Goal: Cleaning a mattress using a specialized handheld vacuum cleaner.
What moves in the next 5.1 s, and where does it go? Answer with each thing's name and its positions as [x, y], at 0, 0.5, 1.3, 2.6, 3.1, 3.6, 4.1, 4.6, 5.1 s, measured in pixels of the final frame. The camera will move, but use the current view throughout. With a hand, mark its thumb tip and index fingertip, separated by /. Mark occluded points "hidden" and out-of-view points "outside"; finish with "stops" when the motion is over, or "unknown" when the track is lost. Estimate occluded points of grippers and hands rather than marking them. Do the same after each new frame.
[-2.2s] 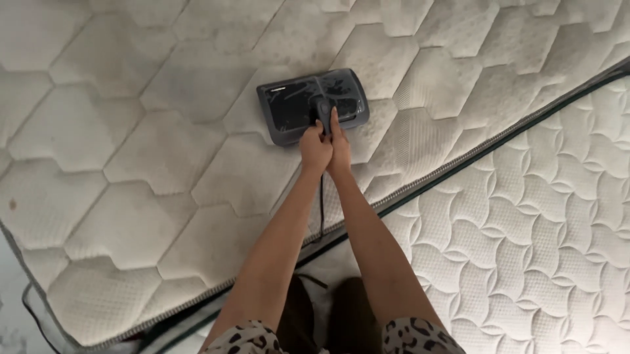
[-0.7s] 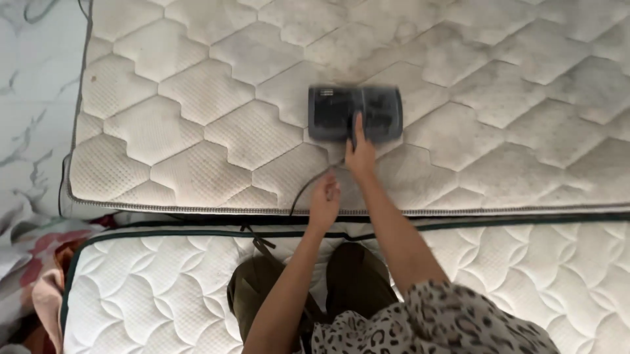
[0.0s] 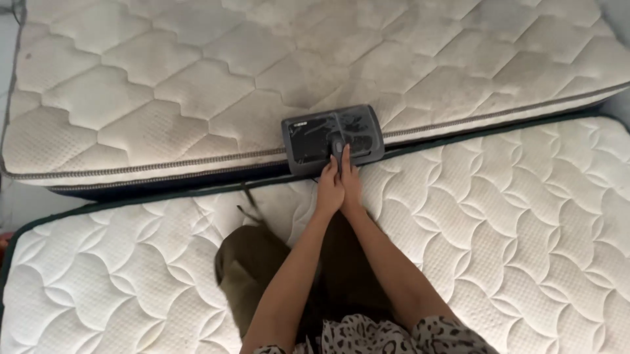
dark gray handheld mattress vacuum: [333, 139] [332, 102] [319, 21] [356, 95] [371, 132] [378, 112] [370, 55] [360, 25] outside
left hand: [338, 171]/[334, 153] [334, 131]/[331, 114] [306, 67]/[300, 57] [357, 121]/[354, 111] [375, 156]/[375, 147] [397, 137]/[394, 124] [384, 72]/[376, 67] [370, 35]/[365, 36] [336, 75]/[324, 58]
right hand: [336, 169]/[350, 145] [330, 129]/[347, 103] [319, 46]/[330, 17] [359, 117]/[371, 95] [374, 156]/[383, 144] [395, 134]/[402, 118] [381, 72]/[386, 60] [369, 34]/[375, 24] [356, 3]/outside

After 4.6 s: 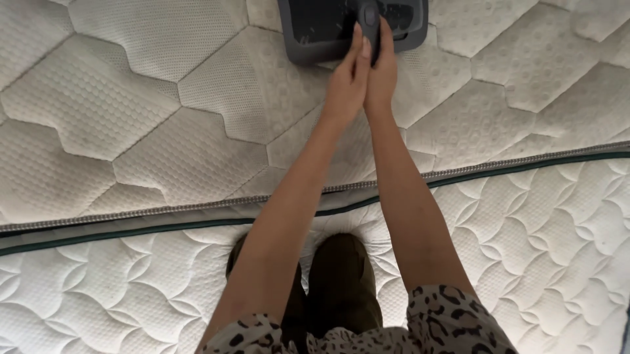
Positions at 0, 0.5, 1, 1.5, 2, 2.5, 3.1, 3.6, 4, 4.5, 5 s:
dark gray handheld mattress vacuum: [352, 18] outside outside outside [397, 28] [431, 156] [438, 196] [445, 162] [448, 102] [449, 8] outside
black power cord: [275, 174] [275, 174] [275, 174] [302, 113] [323, 186] stops
left hand: [364, 52]/[359, 33] [307, 75]/[290, 38] [306, 92]/[280, 69] [351, 84]/[345, 72] [328, 184]/[314, 161] [372, 209]/[366, 200] [427, 216]/[432, 198] [453, 194]/[440, 161] [468, 130]/[454, 97] [462, 29]/outside [411, 60]/[357, 15]
right hand: [364, 40]/[379, 16] outside outside outside [408, 44]/[425, 22] [431, 178]/[451, 157] [437, 218]/[461, 202] [445, 181]/[467, 164] [459, 117]/[479, 98] [462, 16]/outside outside

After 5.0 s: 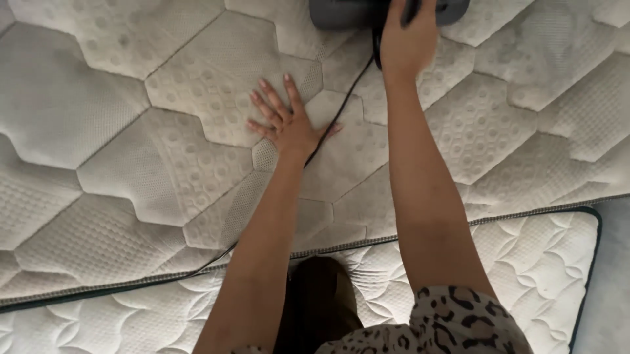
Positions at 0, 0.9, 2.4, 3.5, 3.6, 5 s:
dark gray handheld mattress vacuum: [384, 10] [347, 172] [339, 217] [410, 195] [414, 194] [506, 181]
left hand: [342, 125]/[281, 76] [283, 221]/[281, 202] [327, 248]/[337, 228] [397, 215]/[411, 197] [404, 214]/[419, 196] [494, 182]/[512, 166]
right hand: outside [319, 197]/[330, 194] [305, 219]/[308, 193] [365, 190]/[375, 171] [370, 189]/[382, 172] [484, 180]/[482, 166]

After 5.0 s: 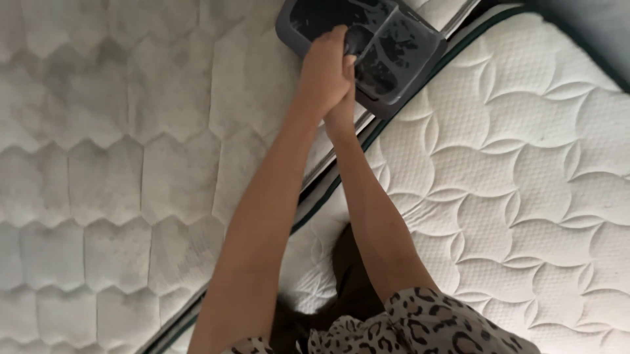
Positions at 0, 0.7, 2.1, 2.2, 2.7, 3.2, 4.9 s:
dark gray handheld mattress vacuum: [362, 41] outside hidden hidden outside outside hidden
left hand: [348, 56]/[344, 23] [415, 14]/outside [338, 90]/[284, 70] [332, 88]/[279, 66] [338, 73]/[275, 47] [305, 61]/[258, 44] [323, 55]/[257, 31]
right hand: [328, 65]/[337, 49] [408, 29]/[450, 12] unknown

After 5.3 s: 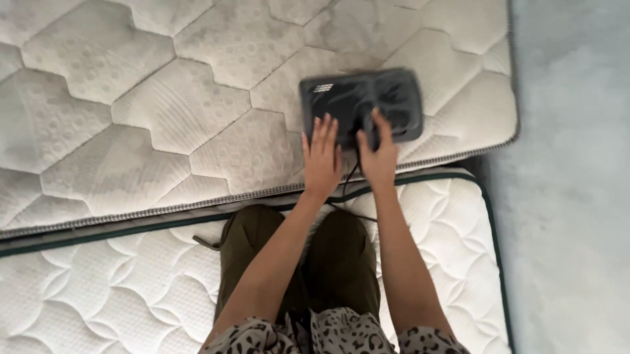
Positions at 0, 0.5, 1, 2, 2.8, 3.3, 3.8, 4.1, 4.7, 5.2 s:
dark gray handheld mattress vacuum: [361, 108] [345, 127] [335, 56] outside outside [296, 24] [250, 82] [235, 38] outside outside
left hand: [336, 145]/[329, 120] [338, 158]/[337, 131] [325, 96]/[326, 64] [314, 66]/[286, 44] [313, 73]/[287, 52] [251, 99]/[239, 79] [259, 143]/[252, 114] [238, 99]/[235, 67] [209, 43]/[198, 7] [222, 55]/[168, 34]
right hand: [362, 132]/[378, 109] [348, 147]/[361, 125] [338, 77]/[350, 53] outside unknown

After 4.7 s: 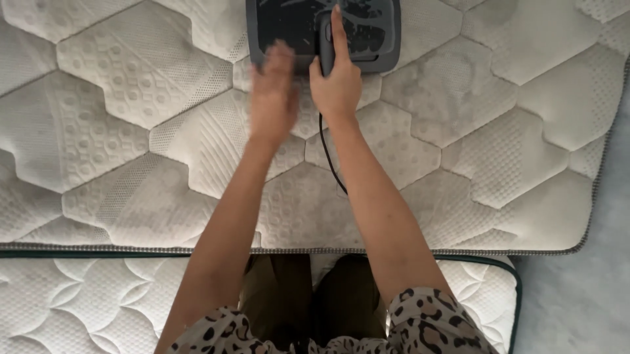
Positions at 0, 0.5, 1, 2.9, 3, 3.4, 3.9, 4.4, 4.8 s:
dark gray handheld mattress vacuum: [323, 29] outside outside outside outside outside outside outside outside
black power cord: [329, 160] [329, 160] [329, 160] hidden outside outside outside stops
left hand: [287, 89]/[287, 52] [293, 93]/[237, 55] [293, 105]/[241, 79] unknown
right hand: [318, 57]/[341, 10] outside outside outside outside outside outside outside outside

